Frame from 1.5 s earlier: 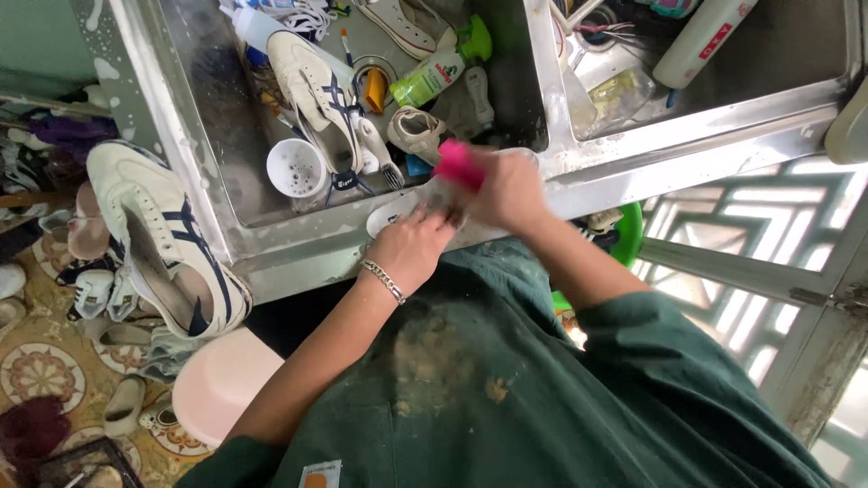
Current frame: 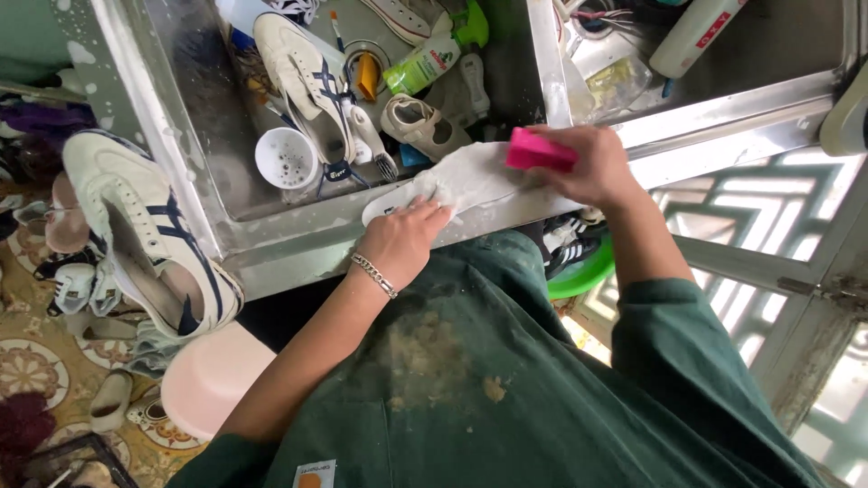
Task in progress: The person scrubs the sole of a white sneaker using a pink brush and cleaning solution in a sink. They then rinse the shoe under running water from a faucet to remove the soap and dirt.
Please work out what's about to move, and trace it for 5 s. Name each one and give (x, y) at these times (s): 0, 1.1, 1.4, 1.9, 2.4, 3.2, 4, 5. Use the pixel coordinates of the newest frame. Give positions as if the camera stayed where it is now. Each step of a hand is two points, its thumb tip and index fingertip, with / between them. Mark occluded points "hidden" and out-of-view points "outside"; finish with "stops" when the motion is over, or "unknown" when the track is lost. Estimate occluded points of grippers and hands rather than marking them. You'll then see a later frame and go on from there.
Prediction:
white insole with blue underside: (456, 183) (448, 182) (440, 181) (449, 180) (443, 185) (430, 181) (440, 175) (449, 176)
pink scrub brush: (540, 152) (491, 183) (477, 180) (525, 140) (488, 151) (461, 175) (497, 177) (603, 125)
left hand: (427, 223)/(450, 213) (418, 218)/(433, 225) (417, 218)/(435, 221) (419, 219)/(431, 217) (423, 218)/(434, 214) (419, 213)/(430, 210) stops
right hand: (531, 176)/(533, 140) (486, 208)/(479, 173) (471, 204)/(464, 171) (520, 168)/(519, 140) (480, 172)/(482, 135) (456, 199)/(453, 162) (488, 207)/(485, 169) (586, 134)/(599, 102)

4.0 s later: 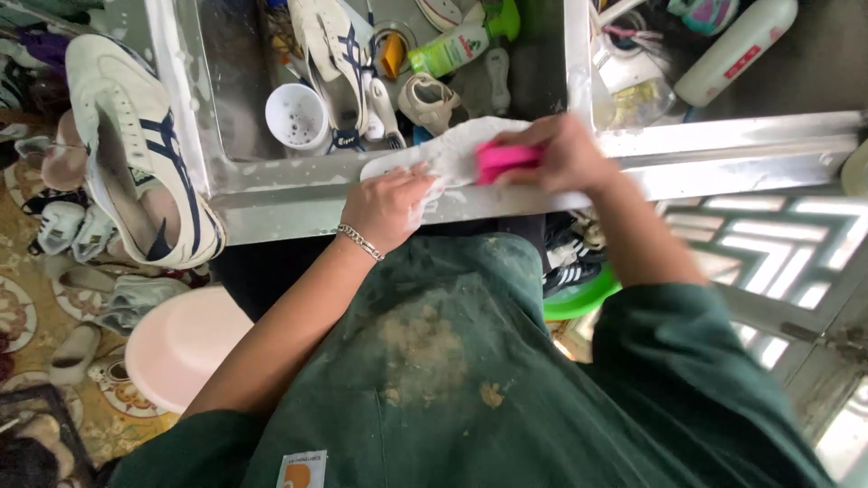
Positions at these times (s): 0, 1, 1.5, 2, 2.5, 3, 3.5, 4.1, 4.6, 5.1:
white insole with blue underside: (448, 153) (456, 155) (451, 157) (452, 160) (454, 165) (459, 161) (444, 121) (430, 176) (434, 171) (429, 162)
pink scrub brush: (506, 161) (620, 129) (673, 114) (668, 112) (668, 111) (666, 109) (674, 111) (655, 124) (586, 134) (448, 194)
left hand: (420, 189)/(433, 185) (422, 190)/(432, 184) (513, 176)/(508, 104) (523, 129)/(519, 129) (493, 120)/(521, 110) (534, 140)/(531, 127) (382, 87)/(346, 62) (430, 235)/(430, 243) (429, 225)/(438, 219) (409, 214)/(413, 219)
right hand: (492, 191)/(495, 152) (601, 137)/(618, 105) (677, 108)/(687, 93) (679, 107)/(683, 100) (681, 105)/(683, 98) (680, 103)/(682, 96) (681, 110)/(701, 85) (656, 123)/(688, 94) (557, 154)/(608, 101) (437, 219)/(438, 170)

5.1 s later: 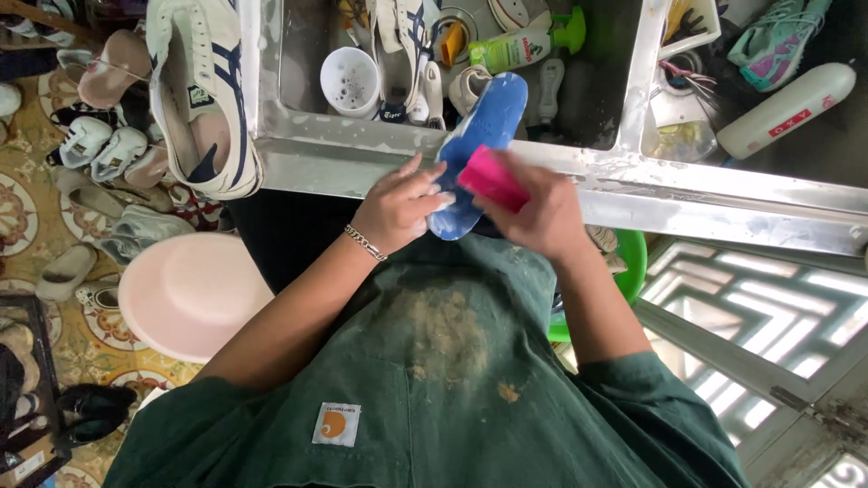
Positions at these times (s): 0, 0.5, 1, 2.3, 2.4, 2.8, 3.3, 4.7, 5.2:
white insole with blue underside: (477, 146) (474, 150) (496, 152) (519, 156) (525, 155) (514, 160) (543, 126) (546, 120) (551, 121)
pink scrub brush: (492, 180) (478, 182) (618, 174) (466, 191) (498, 176) (566, 158) (544, 168) (544, 164) (532, 173)
left hand: (445, 194)/(447, 199) (436, 196)/(437, 212) (450, 175)/(434, 152) (481, 207)/(461, 154) (485, 207)/(464, 156) (465, 185)/(457, 161) (491, 173)/(500, 138) (482, 169)/(504, 134) (483, 175)/(510, 127)
right hand: (474, 203)/(489, 154) (459, 206)/(479, 187) (594, 169)/(634, 149) (449, 215)/(463, 178) (468, 192)/(484, 164) (546, 169)/(577, 139) (510, 189)/(531, 151) (519, 187)/(534, 163) (513, 191)/(521, 159)

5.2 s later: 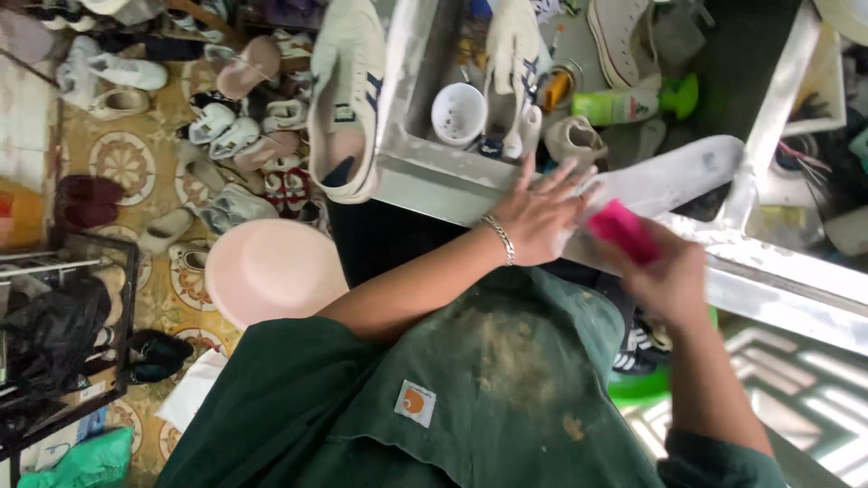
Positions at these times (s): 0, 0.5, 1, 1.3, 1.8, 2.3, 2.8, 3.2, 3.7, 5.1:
white insole with blue underside: (656, 186) (645, 186) (643, 190) (650, 189) (642, 187) (641, 186) (630, 182) (623, 189) (626, 189) (530, 223)
pink scrub brush: (624, 232) (620, 232) (628, 232) (628, 239) (624, 233) (641, 229) (642, 221) (589, 245) (573, 252) (621, 151)
left hand: (573, 224)/(611, 184) (570, 227)/(604, 184) (573, 223)/(605, 184) (571, 223)/(594, 198) (571, 223)/(601, 190) (568, 226)/(601, 190) (568, 235)/(588, 188) (555, 242)/(584, 195) (553, 238)/(581, 201) (526, 198)/(532, 119)
right hand: (600, 245)/(614, 215) (602, 251)/(620, 220) (604, 248)/(620, 221) (589, 257)/(624, 232) (587, 244)/(617, 217) (613, 233)/(642, 217) (616, 220)/(652, 215) (562, 252)/(593, 226) (555, 266)/(583, 240) (527, 224)/(532, 192)

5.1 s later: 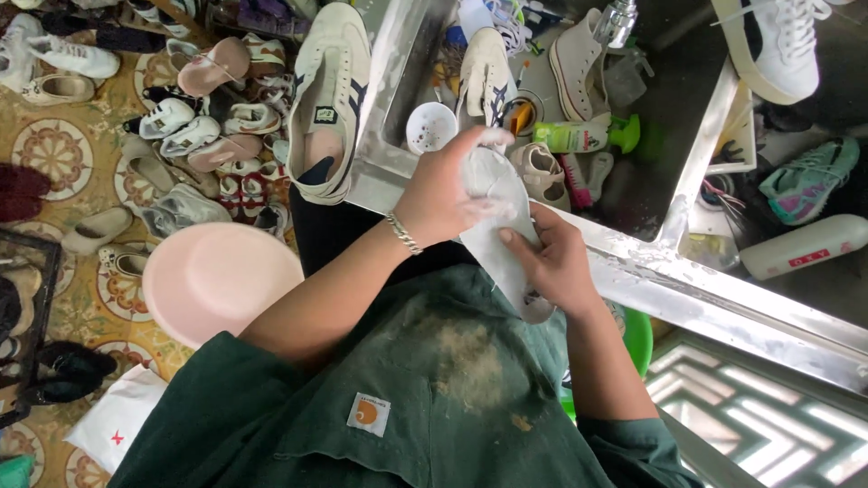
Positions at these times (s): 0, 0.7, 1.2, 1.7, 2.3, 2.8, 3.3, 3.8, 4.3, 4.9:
white insole with blue underside: (502, 230) (484, 194) (454, 176) (442, 181) (448, 185) (526, 215) (521, 215) stops
white-handled brush with dark bristles: (501, 156) (501, 156) (501, 156) (498, 153) (561, 119) (624, 240) (621, 225) (614, 220) (604, 207) (598, 204)
left hand: (499, 207)/(508, 135) (482, 156)/(474, 147) (439, 192)/(462, 147) (434, 218)/(441, 175) (439, 225)/(455, 192) (528, 240)/(538, 236) (517, 237)/(534, 233) (513, 233)/(524, 235) stops
right hand: (499, 232)/(504, 204) (497, 202)/(497, 170) (581, 181)/(581, 177) (503, 130)/(505, 134) (569, 134)/(578, 133) (611, 250)/(615, 227) (603, 240)/(611, 225) (602, 228)/(607, 216) (592, 217)/(595, 206) (586, 216)/(591, 203)

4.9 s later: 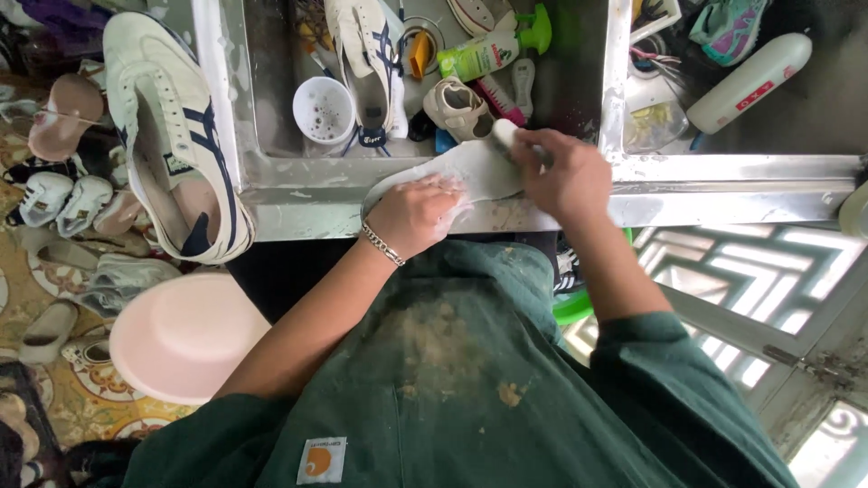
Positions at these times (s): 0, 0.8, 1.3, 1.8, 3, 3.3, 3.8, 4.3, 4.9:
white insole with blue underside: (448, 178) (450, 177) (447, 178) (484, 117) (306, 210) (350, 222) (334, 226) (315, 231) (310, 209)
white-handled brush with dark bristles: (525, 145) (546, 169) (554, 99) (424, 91) stops
white sneaker with navy stripes: (174, 138) (174, 138) (174, 138) (174, 138) (273, 196) (297, 182) (269, 177) (274, 170) (273, 169)
left hand: (459, 202)/(463, 201) (459, 201)/(450, 202) (447, 198)/(451, 191) (410, 192)/(419, 172) (287, 209)/(285, 212) (204, 243)/(203, 227) (310, 260)/(229, 211) (306, 251)/(225, 200) (367, 267)/(320, 282)
right hand: (520, 155)/(520, 139) (543, 178)/(538, 167) (561, 106)/(560, 78) (482, 134)/(487, 124) (333, 222)/(329, 217) (319, 201)/(343, 201) (290, 251)/(277, 223) (310, 235)/(257, 186) (323, 225)/(319, 194)

